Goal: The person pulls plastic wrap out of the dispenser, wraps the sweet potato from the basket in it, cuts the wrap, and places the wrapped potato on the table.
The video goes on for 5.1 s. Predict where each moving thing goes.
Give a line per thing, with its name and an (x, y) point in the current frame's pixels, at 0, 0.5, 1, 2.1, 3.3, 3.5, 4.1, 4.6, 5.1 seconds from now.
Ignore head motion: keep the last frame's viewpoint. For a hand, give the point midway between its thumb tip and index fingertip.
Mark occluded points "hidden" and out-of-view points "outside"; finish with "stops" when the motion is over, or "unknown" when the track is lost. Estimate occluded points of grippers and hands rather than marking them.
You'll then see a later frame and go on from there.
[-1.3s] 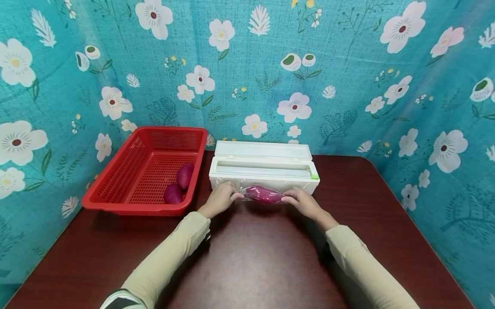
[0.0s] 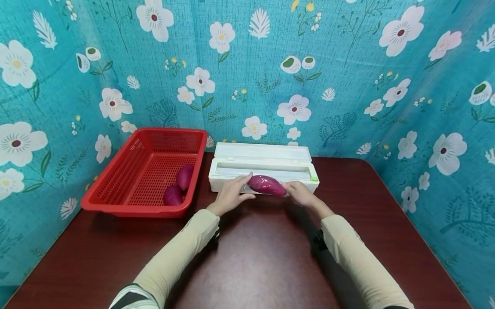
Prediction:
purple sweet potato: (267, 185) (267, 184) (265, 182) (261, 191) (265, 203) stops
clear plastic wrap sheet: (267, 185) (267, 183) (267, 183) (265, 191) (269, 198) (269, 198) (270, 197) (273, 199) (284, 203)
left hand: (258, 183) (256, 181) (257, 185) (253, 191) (252, 196) (256, 194) (261, 188) (274, 185) (295, 181)
right hand: (289, 190) (284, 189) (285, 190) (282, 194) (306, 187) (313, 185) stops

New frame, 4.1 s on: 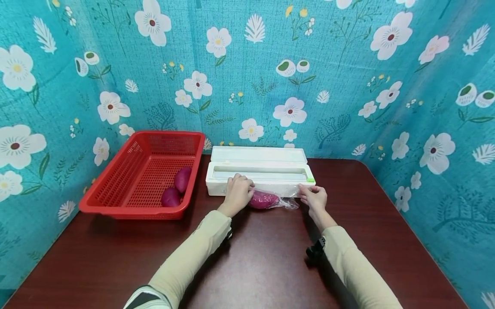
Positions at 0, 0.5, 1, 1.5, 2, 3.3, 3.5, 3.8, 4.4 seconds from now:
clear plastic wrap sheet: (267, 197) (270, 199) (280, 204) (282, 204) (248, 197) stops
left hand: (258, 188) (271, 186) (292, 182) (299, 178) (306, 181) (313, 181) (313, 180) (310, 179) (307, 182)

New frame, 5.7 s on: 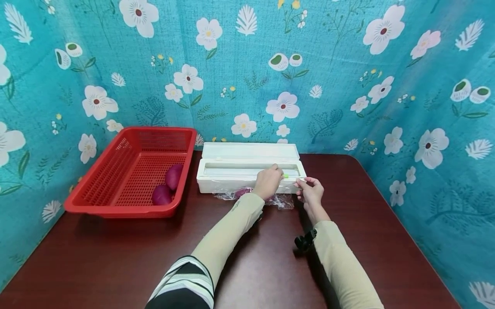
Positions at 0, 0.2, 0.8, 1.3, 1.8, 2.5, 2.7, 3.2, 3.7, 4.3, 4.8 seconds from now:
clear plastic wrap sheet: (272, 199) (273, 200) (267, 197) (262, 195) (261, 195) (258, 195) (257, 194) stops
green slide cutter: (285, 176) (285, 176) (274, 175) (257, 175) (256, 175) (248, 174) (236, 174) (223, 174) (215, 176) (206, 177) (204, 177)
left hand: (287, 177) (287, 177) (275, 176) (259, 175) (262, 176) (253, 177) (240, 177) (229, 173) (221, 174) (209, 172) (207, 176)

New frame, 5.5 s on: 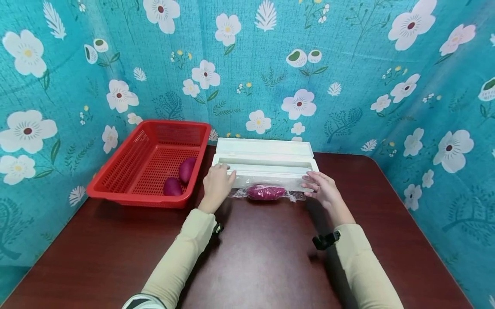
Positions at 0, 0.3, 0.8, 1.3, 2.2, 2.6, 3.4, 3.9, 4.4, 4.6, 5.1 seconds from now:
purple sweet potato: (266, 192) (266, 192) (266, 192) (266, 192) (268, 194) (267, 195) (268, 196) (268, 199) (285, 191) (298, 185) (336, 173)
clear plastic wrap sheet: (268, 190) (269, 190) (269, 190) (271, 192) (269, 194) (269, 195) (265, 195) (264, 199) (283, 191) (298, 185) (335, 173)
left hand: (236, 170) (243, 173) (241, 179) (243, 185) (245, 199) (246, 195) (241, 191) (238, 190) (235, 185) (236, 187) (238, 188)
right hand: (313, 173) (313, 177) (311, 183) (313, 184) (305, 200) (298, 198) (286, 192) (283, 199) (301, 193) (315, 190) (353, 184)

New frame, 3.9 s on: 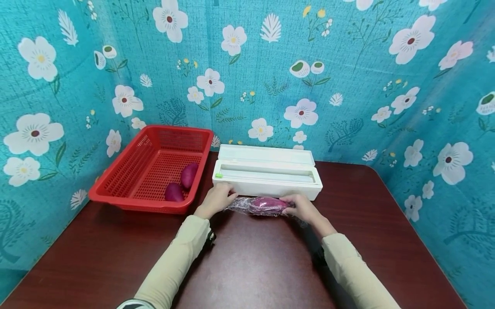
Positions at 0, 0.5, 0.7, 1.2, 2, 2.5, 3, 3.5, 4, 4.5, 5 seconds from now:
purple sweet potato: (270, 206) (287, 198) (300, 192) (338, 181) (338, 201) (335, 202) stops
clear plastic wrap sheet: (266, 206) (285, 198) (300, 192) (337, 181) (338, 203) (335, 203) stops
left hand: (240, 196) (237, 191) (238, 193) (240, 194) (240, 199) (240, 198) (243, 182) (240, 178) (236, 175) (227, 179) (232, 174)
right hand: (285, 206) (303, 201) (317, 197) (354, 193) (350, 213) (349, 211) (333, 187) (312, 181) (314, 182) (314, 183) (316, 179)

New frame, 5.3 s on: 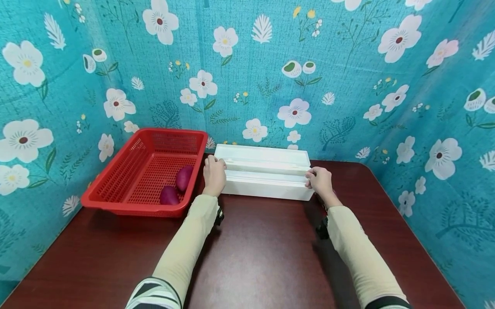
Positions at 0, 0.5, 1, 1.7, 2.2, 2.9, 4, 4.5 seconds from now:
clear plastic wrap sheet: (266, 171) (266, 170) (265, 169) (265, 167) (267, 164) (268, 157) (271, 142) (273, 135)
left hand: (226, 167) (226, 165) (229, 164) (229, 161) (229, 153) (230, 141) (230, 118) (231, 109)
right hand: (311, 174) (311, 171) (311, 168) (313, 165) (315, 159) (320, 149) (329, 127) (334, 118)

